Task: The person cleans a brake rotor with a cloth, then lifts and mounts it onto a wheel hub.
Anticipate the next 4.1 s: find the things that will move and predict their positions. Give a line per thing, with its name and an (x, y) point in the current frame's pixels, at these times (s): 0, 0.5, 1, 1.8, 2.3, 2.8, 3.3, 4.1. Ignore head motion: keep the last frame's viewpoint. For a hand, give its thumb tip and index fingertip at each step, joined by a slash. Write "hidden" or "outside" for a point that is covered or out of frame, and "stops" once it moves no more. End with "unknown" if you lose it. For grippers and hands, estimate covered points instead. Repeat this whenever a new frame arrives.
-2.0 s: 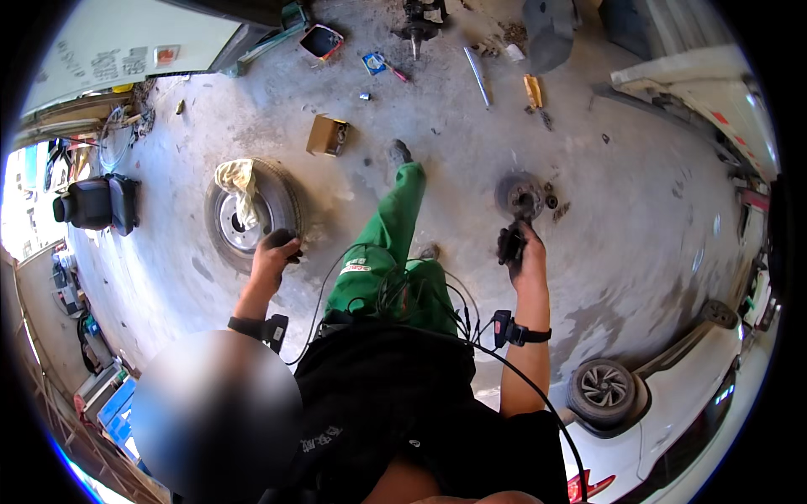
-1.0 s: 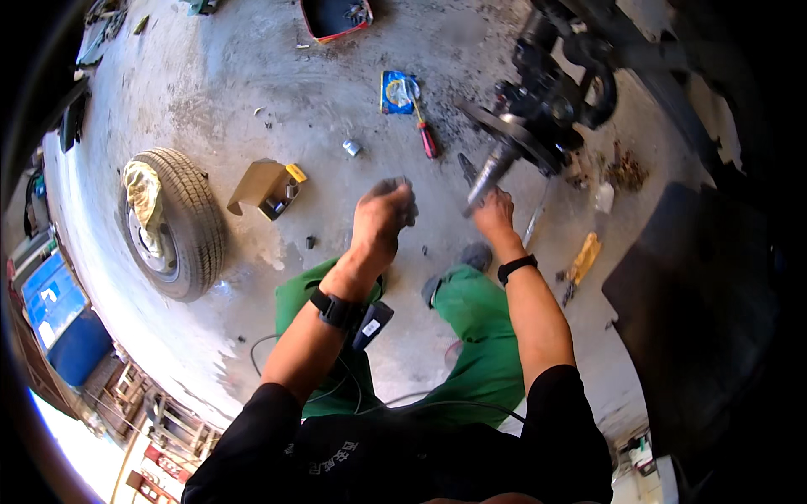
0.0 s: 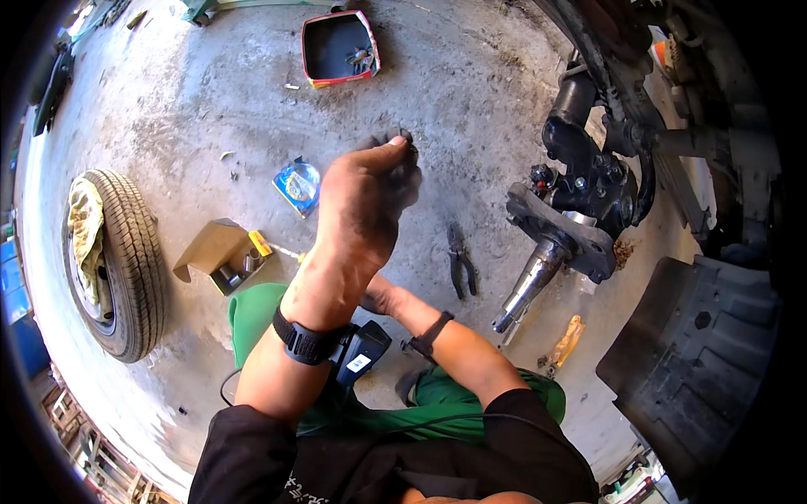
steering knuckle with spindle: (565, 227) (565, 227) (565, 227) (565, 227) (550, 219) stops
small metal cotter pin: (402, 132) hidden hidden (576, 269) (640, 142) (646, 142) (643, 140) (639, 136)
left hand: (399, 137)/(406, 143) (434, 149)/(435, 153) (448, 156)/(453, 153) (561, 276)/(559, 255) (499, 197)/(503, 187) (494, 191)/(499, 183) (491, 189)/(495, 181) (487, 184)/(492, 176)
right hand: (337, 266)/(325, 271) (403, 200)/(391, 208) (482, 260)/(489, 263) (593, 278)/(601, 258) (646, 159)/(647, 158) (648, 158)/(650, 159) (644, 152)/(646, 155) (640, 148)/(649, 147)

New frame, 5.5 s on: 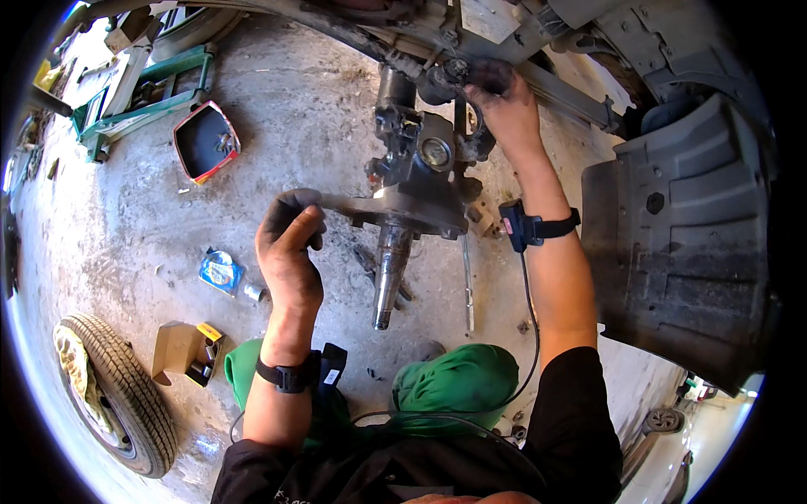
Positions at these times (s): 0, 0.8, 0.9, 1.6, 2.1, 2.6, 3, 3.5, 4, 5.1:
black-handled pliers: (371, 266) (371, 266) (371, 266) (371, 266) (371, 266) (371, 266) (371, 266) (371, 266) (371, 266) (389, 288)
steering knuckle with spindle: (406, 208) (413, 203) (413, 204) (409, 200) (412, 200) (409, 201) (413, 200) (413, 199) (414, 193) (405, 197)
left hand: (313, 207)/(315, 196) (366, 179)/(360, 170) (365, 179)/(361, 172) (355, 175)/(355, 172) (351, 176)/(351, 175) (348, 176)/(348, 177) (346, 175)/(346, 176) (355, 172)/(354, 175) (358, 168)/(369, 168) (348, 180)/(356, 177)
right hand: (469, 83)/(481, 70) (455, 57)/(450, 55) (457, 58)/(452, 55) (453, 55)/(443, 52) (455, 59)/(442, 49) (448, 65)/(438, 47) (446, 60)/(440, 45) (458, 53)/(452, 38) (514, 84)/(516, 62) (396, 296)/(402, 271)

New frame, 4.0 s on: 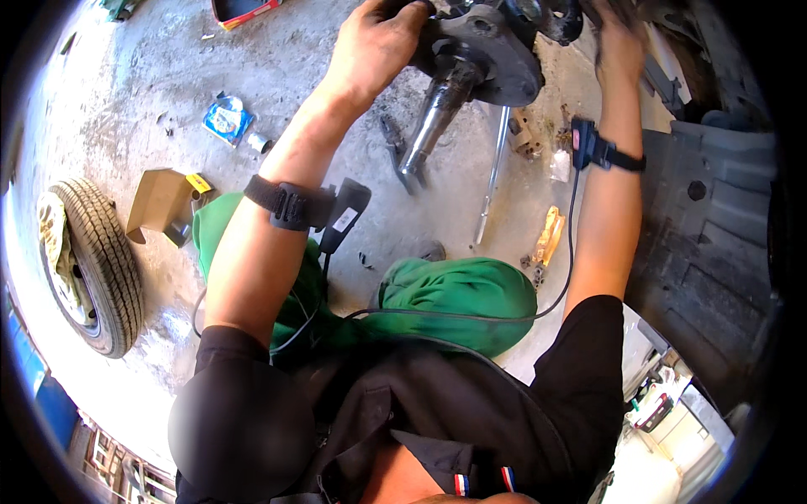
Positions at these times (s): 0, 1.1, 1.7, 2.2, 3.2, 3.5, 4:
black-handled pliers: (396, 149) (404, 166) (682, 19) hidden hidden hidden outside
left hand: (426, 5)/(435, 12) (410, 15)/(417, 19) (409, 24)/(408, 25) stops
right hand: (601, 6)/outside (406, 184)/(420, 160) (643, 101)/(647, 80) outside unknown

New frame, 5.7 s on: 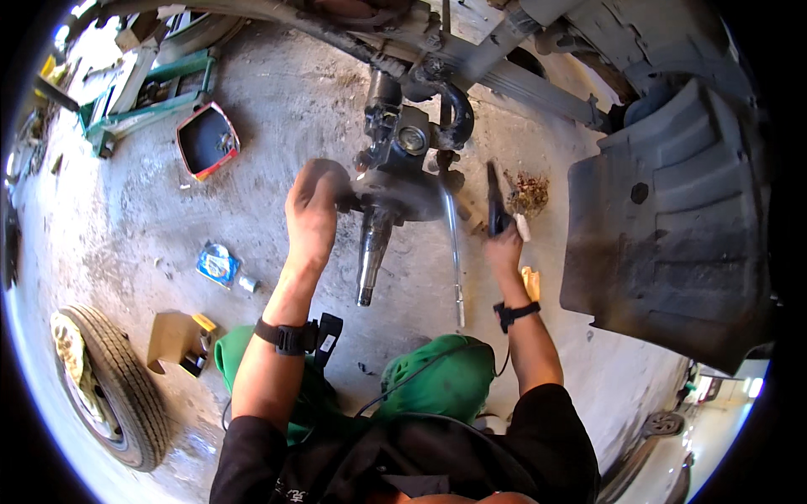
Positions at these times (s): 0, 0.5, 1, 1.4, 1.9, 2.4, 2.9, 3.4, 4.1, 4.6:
black-handled pliers: (496, 202) (408, 287) (416, 294) stops
steering knuckle with spindle: (392, 192) (375, 195) (382, 188) (386, 186) (393, 179) (427, 162) (419, 159) (367, 182) (367, 185) (333, 153)
left hand: (328, 175)/(338, 178) (315, 180)/(322, 175) (319, 174)/(325, 163) (317, 177)/(326, 168) (322, 171)/(328, 164) (339, 163)/(344, 159) (330, 168)/(340, 160) (282, 173)/(306, 166) (299, 180)/(313, 172) (263, 159)/(278, 150)
right hand: (483, 231)/(501, 215) (413, 305)/(428, 283) (485, 148)/(487, 132) (445, 152)/(436, 107) (441, 142)/(435, 101) (462, 131)/(465, 94) (465, 135)/(453, 95) (539, 259)/(547, 237) (647, 400)/(652, 381) unknown

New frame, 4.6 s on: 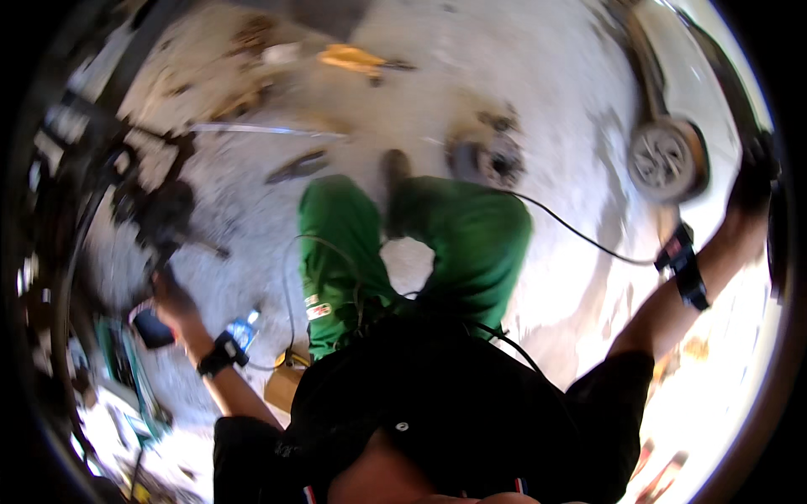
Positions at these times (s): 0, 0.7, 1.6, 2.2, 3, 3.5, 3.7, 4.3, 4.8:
brake rotor with studded hub: (487, 159) (487, 159) (489, 172) (489, 162) (471, 166) stops
steering knuckle with spindle: (164, 217) (127, 226) (187, 202) stops
left hand: (158, 277)/(154, 263) (152, 273)/(141, 262) (432, 156)/(425, 157) (480, 150)/(471, 156) (445, 153)/(448, 167) (454, 152)/(454, 169) (455, 160)/(456, 174) (458, 163)/(469, 169) (459, 153)/(472, 159)

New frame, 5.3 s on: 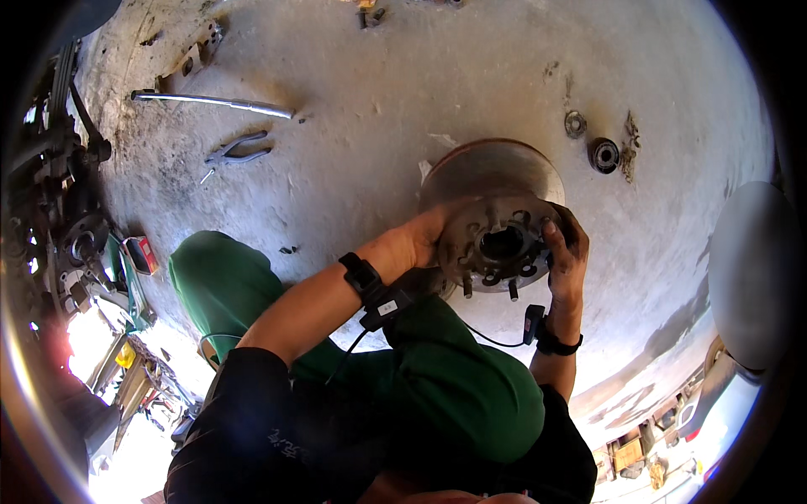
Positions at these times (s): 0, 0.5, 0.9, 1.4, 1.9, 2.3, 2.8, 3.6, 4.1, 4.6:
brake rotor with studded hub: (493, 217) (494, 219) (507, 218) (511, 217) (496, 208) (498, 211) (496, 208) (347, 228) (335, 246) (342, 249)
crumpled white cloth scrap: (425, 169) (425, 169) (425, 169) (425, 169) (425, 169) hidden hidden (309, 147) (299, 185) (299, 201)
left hand: (478, 195)/(501, 213) (493, 204)/(511, 224) (518, 196)/(536, 220) (515, 193)/(535, 217) (469, 185)/(497, 195) (438, 147)/(427, 152) (453, 137)/(446, 154) (256, 195)/(274, 208) (271, 215)/(286, 217) (312, 224)/(311, 188)
right hand: (548, 221)/(544, 206) (564, 232)/(552, 217) (593, 221)/(572, 209) (601, 223)/(579, 208) (566, 197)/(534, 200) (565, 223)/(554, 215) (566, 203)/(539, 195) (445, 169)/(430, 175) (416, 233)/(409, 229) (418, 240)/(409, 235)

